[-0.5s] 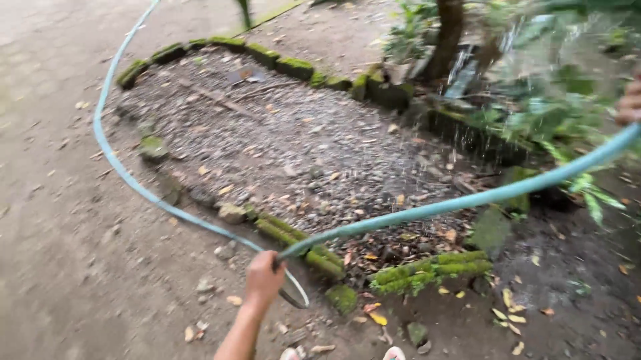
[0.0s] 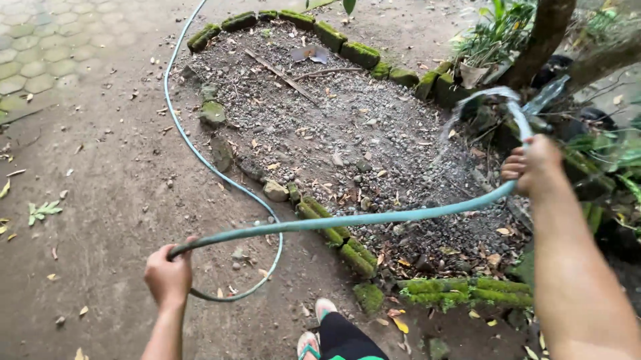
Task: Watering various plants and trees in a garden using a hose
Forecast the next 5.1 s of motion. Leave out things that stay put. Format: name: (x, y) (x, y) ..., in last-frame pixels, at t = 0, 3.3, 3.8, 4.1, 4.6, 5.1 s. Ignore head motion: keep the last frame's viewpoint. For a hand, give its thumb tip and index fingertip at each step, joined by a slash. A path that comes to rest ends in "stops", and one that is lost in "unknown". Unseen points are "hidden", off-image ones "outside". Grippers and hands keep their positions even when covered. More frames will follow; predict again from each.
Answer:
light blue garden hose: (351, 221) outside (272, 15) (274, 19) outside outside
left hand: (191, 241)/(182, 248) outside unknown
right hand: (526, 143)/(529, 150) outside (368, 10)/(362, 7) (376, 17)/(369, 13) (396, 9)/(394, 6) outside

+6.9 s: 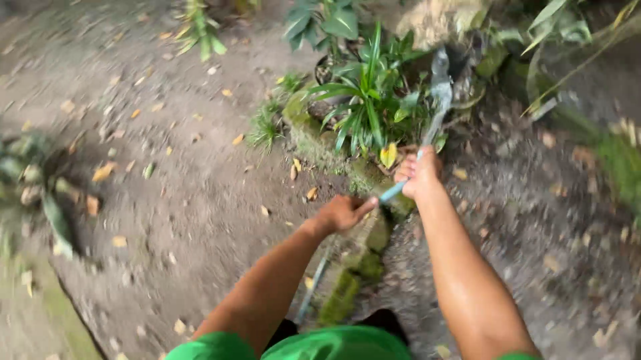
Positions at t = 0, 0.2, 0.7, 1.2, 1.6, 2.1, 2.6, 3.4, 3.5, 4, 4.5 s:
light blue garden hose: (389, 194) (333, 171) (287, 146) (236, 117) (188, 88) outside outside hidden hidden outside outside
left hand: (380, 194)/(360, 217) (311, 174)/(294, 187) (253, 159)/(253, 155) (186, 121)/(188, 127) (160, 95)/(158, 105) (101, 14)/(140, 40) unknown
right hand: (423, 142)/(413, 155) (383, 141)/(373, 148) (360, 111)/(346, 114) (312, 93)/(297, 97) (274, 11)/(248, 24) unknown

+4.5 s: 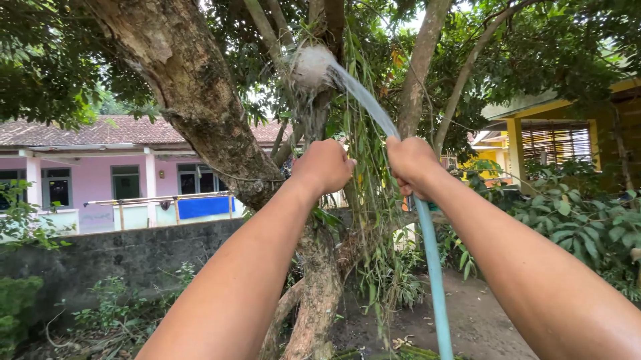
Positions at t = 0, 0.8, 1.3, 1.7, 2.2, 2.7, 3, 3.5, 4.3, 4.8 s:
light blue garden hose: (435, 272) (437, 261) (434, 258) (427, 257) (422, 258) (418, 256) (420, 256) (423, 259) (414, 261) (393, 265)
left hand: (349, 159)/(344, 178) (342, 165)/(336, 179) (329, 162)/(324, 175) (322, 164)/(318, 175) (318, 163)/(311, 172) (323, 156)/(318, 166) (324, 158)/(319, 167) (341, 163)/(338, 170) (420, 211)/(424, 228) (416, 211)/(420, 221)
right hand: (395, 139)/(391, 163) (402, 122)/(397, 147) (397, 122)/(392, 146) (392, 120)/(386, 146) (386, 119)/(381, 145) (380, 118)/(375, 142) (382, 121)/(376, 145) (385, 122)/(379, 144) (390, 113)/(389, 135) (402, 111)/(400, 133)

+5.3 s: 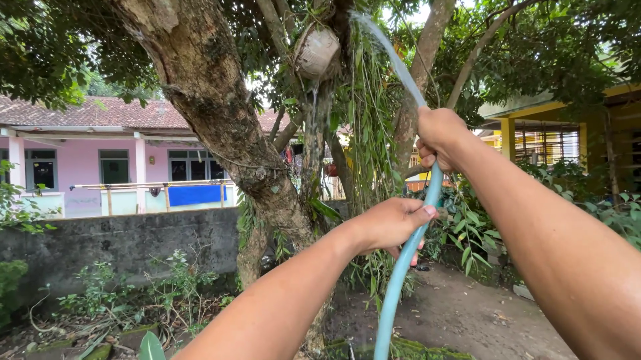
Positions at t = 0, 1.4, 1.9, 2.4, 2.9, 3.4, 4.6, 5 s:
light blue garden hose: (402, 265) (439, 326) (436, 331) (437, 335) outside outside outside outside
left hand: (432, 210)/(434, 218) (466, 285)/(467, 292) (461, 296)/(460, 301) (468, 281)/(467, 280) outside outside unknown
right hand: (426, 109)/(421, 129) (450, 177)/(446, 195) (446, 185)/(442, 203) (454, 167)/(449, 188) (415, 286)/(422, 302) outside outside outside

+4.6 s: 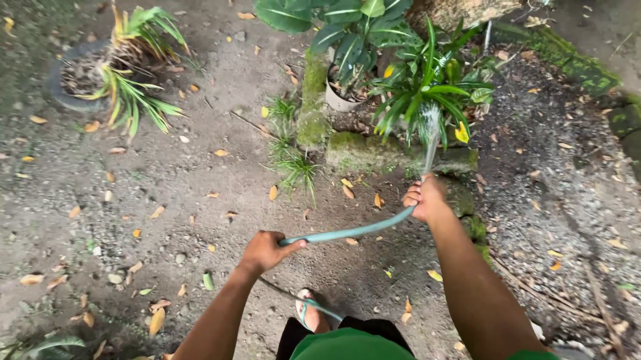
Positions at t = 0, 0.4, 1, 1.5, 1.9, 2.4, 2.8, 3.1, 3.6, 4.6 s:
light blue garden hose: (356, 232) (363, 258) (327, 253) (252, 196) (226, 146) (196, 59) (175, 13) (171, 27) (185, 47) (185, 7)
left hand: (303, 248)/(282, 258) (315, 277)/(292, 284) (267, 273)/(247, 274) (183, 202)/(170, 204) (149, 133)/(136, 133) (116, 25)/(105, 24) outside outside (148, 22)/(144, 24) outside
right hand: (422, 178)/(420, 184) (428, 194)/(428, 203) (404, 191)/(402, 199) (351, 161)/(346, 166) (328, 133)/(321, 137) (296, 81)/(288, 82) (271, 48)/(261, 48) (261, 47)/(252, 48) (270, 53)/(258, 53) (250, 18)/(240, 19)

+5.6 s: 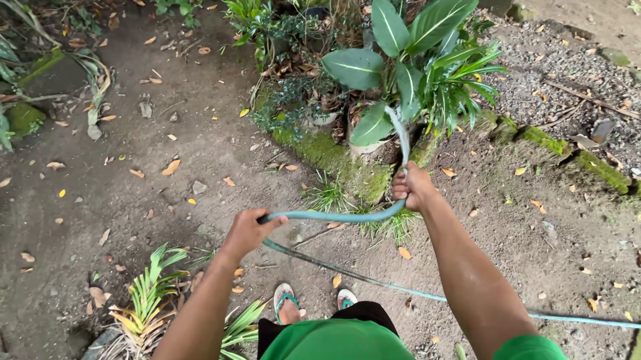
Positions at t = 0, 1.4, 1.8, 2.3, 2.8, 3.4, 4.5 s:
light blue garden hose: (343, 218) (335, 235) (313, 230) (300, 230) (319, 227) (330, 215) (368, 194)
left hand: (284, 224)/(274, 228) (284, 242)/(273, 243) (255, 242)/(248, 242) (244, 242)/(237, 242) (259, 231)/(250, 229) (268, 210)/(259, 208) (305, 177)/(294, 176)
right hand: (402, 168)/(401, 175) (396, 190)/(395, 196) (371, 183)/(370, 189) (364, 179)/(364, 184) (389, 167)/(389, 174) (399, 165)/(399, 173) (442, 150)/(436, 158)

